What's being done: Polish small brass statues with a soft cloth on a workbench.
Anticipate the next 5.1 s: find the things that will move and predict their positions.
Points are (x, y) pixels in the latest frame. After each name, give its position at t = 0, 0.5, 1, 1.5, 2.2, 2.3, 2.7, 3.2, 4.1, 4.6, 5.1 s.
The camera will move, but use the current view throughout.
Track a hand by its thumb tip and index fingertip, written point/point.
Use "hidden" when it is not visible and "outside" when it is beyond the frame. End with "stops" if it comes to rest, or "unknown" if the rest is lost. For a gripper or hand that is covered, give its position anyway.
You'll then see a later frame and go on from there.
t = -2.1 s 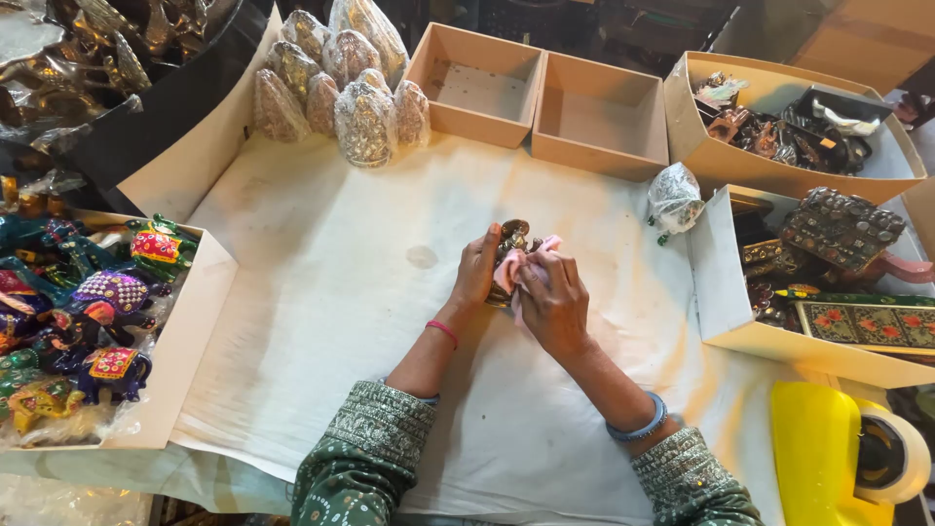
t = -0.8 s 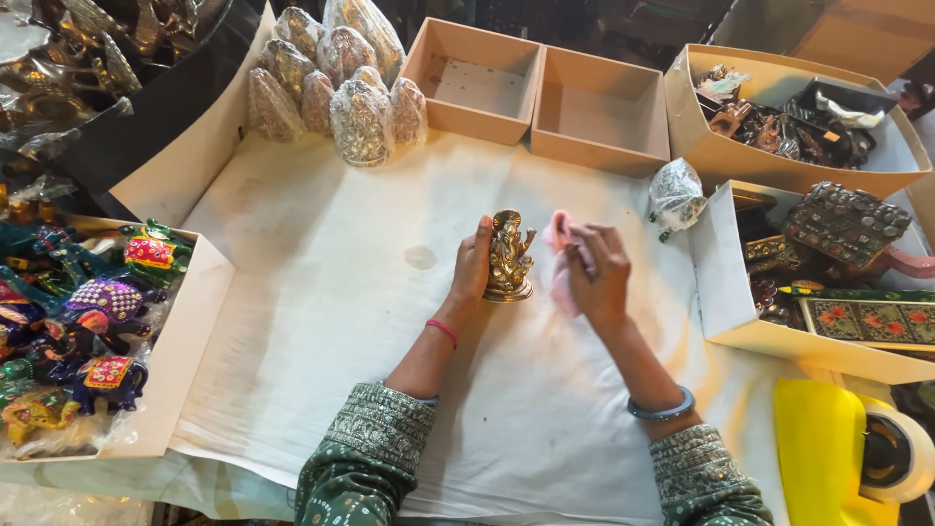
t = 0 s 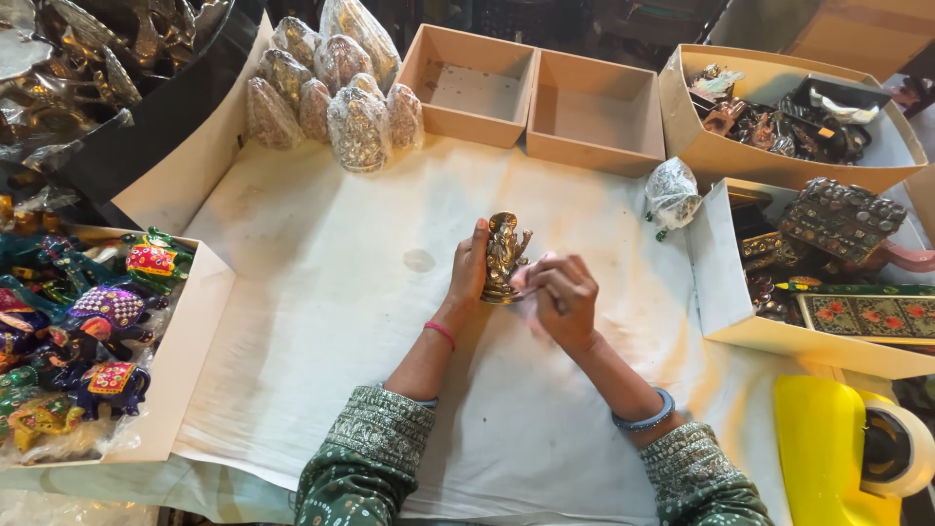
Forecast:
pink polishing cloth: (527, 289) (529, 288) (526, 301) (523, 299) (522, 300) (523, 300) (522, 279) (521, 266) (520, 289) (534, 285) (518, 263)
left hand: (479, 218)/(514, 228) (488, 224)/(519, 243) (485, 221)/(515, 237) (482, 220)/(511, 243) (480, 219)/(511, 235) (481, 220)/(512, 237) (479, 220)/(512, 233) (480, 220)/(513, 240) (482, 222)/(515, 231) (493, 227)/(518, 242) (488, 224)/(510, 256)
right hand: (547, 283)/(536, 282) (543, 273)/(531, 258) (537, 276)/(535, 270) (533, 281)/(529, 270) (529, 284)/(534, 281) (530, 285)/(535, 281) (537, 280)/(534, 268) (515, 282)/(501, 262) (527, 278)/(517, 253) (552, 276)/(548, 272) (509, 291)/(496, 271)

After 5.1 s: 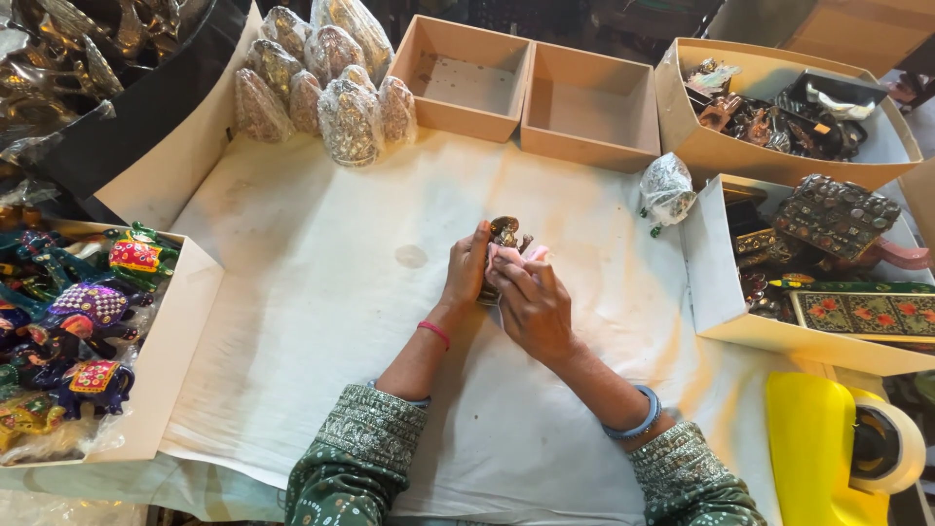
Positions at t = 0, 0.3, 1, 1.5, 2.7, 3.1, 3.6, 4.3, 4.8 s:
pink polishing cloth: (513, 262) (511, 265) (507, 275) (523, 289) (521, 303) (521, 301) (522, 309) (522, 309) (509, 308)
right hand: (504, 290)/(490, 270) (499, 294)/(487, 277) (499, 299)/(492, 288) (531, 278)/(522, 278) (524, 281)/(523, 269) (524, 280)/(522, 270) (519, 269)/(526, 268) (519, 269)/(525, 269) (505, 292)/(502, 285)

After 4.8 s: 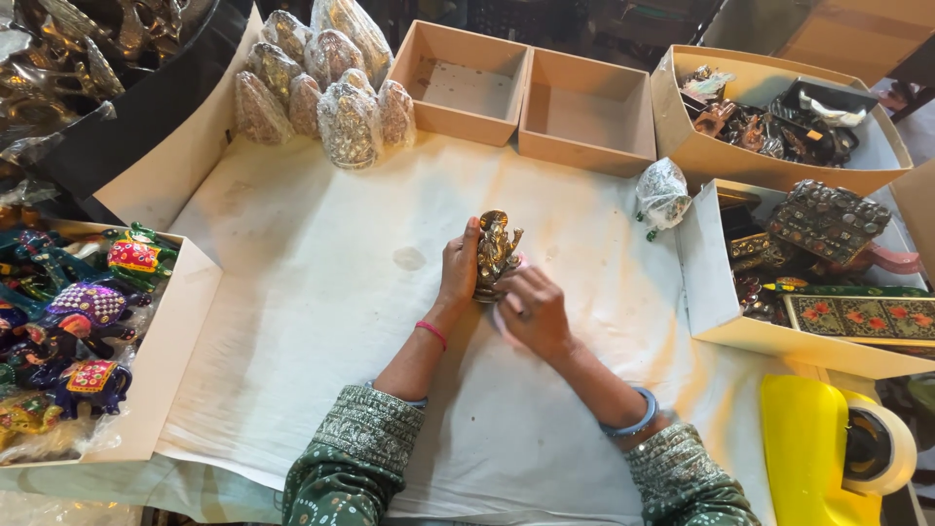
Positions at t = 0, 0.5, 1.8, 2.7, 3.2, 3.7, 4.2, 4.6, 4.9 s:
small brass statue: (495, 256) (487, 253) (498, 274) (503, 247) (499, 247) (510, 249) (505, 247) (503, 249) (504, 238)
pink polishing cloth: (507, 310) (515, 237) (523, 235) (515, 254) (516, 259) (541, 261) (533, 267) (532, 274) (496, 254)
left hand: (472, 219)/(498, 243) (470, 220)/(507, 230) (506, 233)/(526, 227) (499, 230)/(515, 230) (493, 227)/(512, 220) (498, 226)/(513, 217) (488, 222)/(515, 225) (484, 223)/(515, 227) (491, 228)/(517, 236)
right hand: (503, 294)/(500, 287) (494, 295)/(487, 259) (516, 285)/(509, 251) (501, 302)/(499, 297) (539, 276)/(529, 273) (543, 259)/(545, 246) (524, 264)/(535, 253) (523, 266)/(531, 260) (500, 287)/(497, 269)

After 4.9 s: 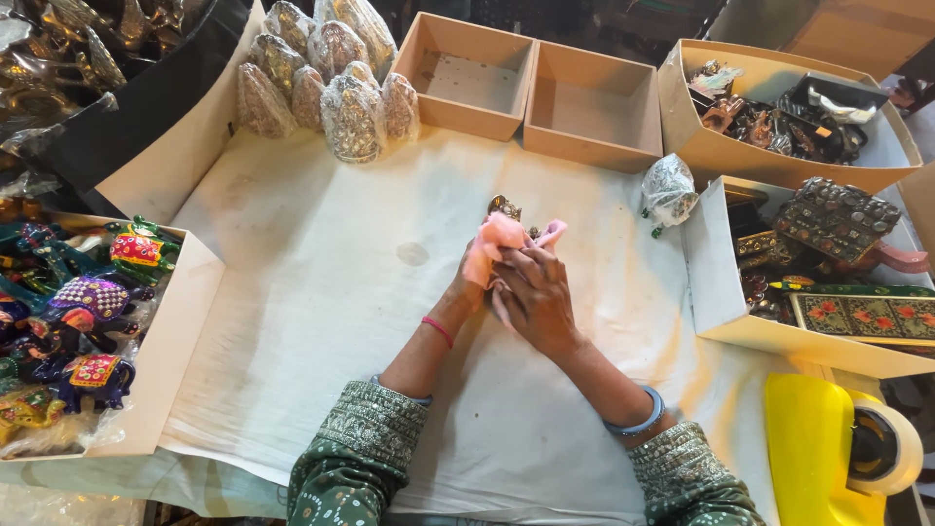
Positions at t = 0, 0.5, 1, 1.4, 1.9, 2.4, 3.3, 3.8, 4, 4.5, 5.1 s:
small brass statue: (504, 234) (508, 245) (509, 248) (501, 245) (508, 244) (505, 250) stops
pink polishing cloth: (497, 250) (537, 267) (538, 270) (526, 260) (517, 267) (532, 279) (536, 282) (527, 285) (519, 272) (523, 271) (527, 279)
right hand: (500, 284)/(497, 265) (541, 261)/(539, 249) (541, 261)/(541, 252) (527, 275)/(523, 268) (523, 281)/(518, 275) (529, 277)/(530, 275) (537, 264)/(535, 248) (525, 276)/(526, 275) (503, 289)/(507, 283) (520, 268)/(521, 250) (518, 283)/(511, 276)

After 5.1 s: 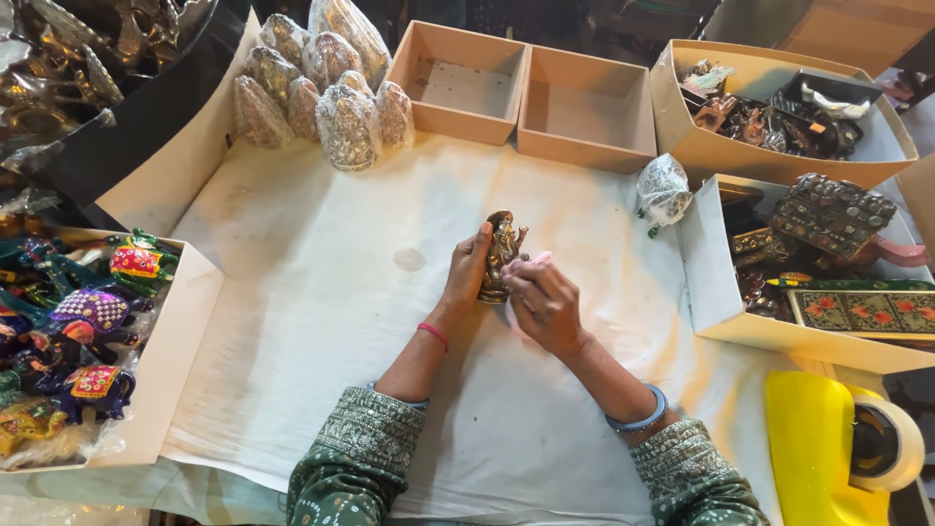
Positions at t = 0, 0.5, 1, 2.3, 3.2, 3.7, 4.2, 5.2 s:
pink polishing cloth: (522, 281) (523, 292) (527, 295) (518, 278) (542, 282) (522, 294) (516, 251) (523, 280)
right hand: (512, 285)/(505, 277) (510, 273)/(523, 256) (512, 277)/(526, 264) (503, 286)/(500, 271) (546, 252)/(552, 246) (506, 279)/(525, 262) (506, 276)/(504, 248) (506, 279)/(523, 250)

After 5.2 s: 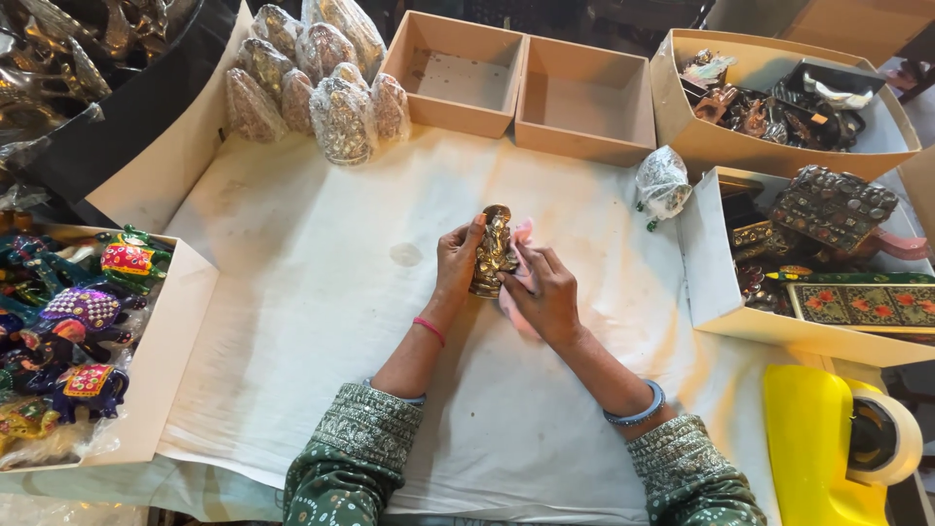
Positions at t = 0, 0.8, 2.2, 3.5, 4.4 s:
pink polishing cloth: (519, 275) (516, 315) (506, 306) stops
left hand: (479, 218)/(498, 226) (481, 223)/(503, 231) (490, 231)/(501, 212) (502, 237)/(511, 225) (503, 238)/(512, 227)
right hand: (501, 274)/(519, 245) (489, 289)/(517, 259) stops

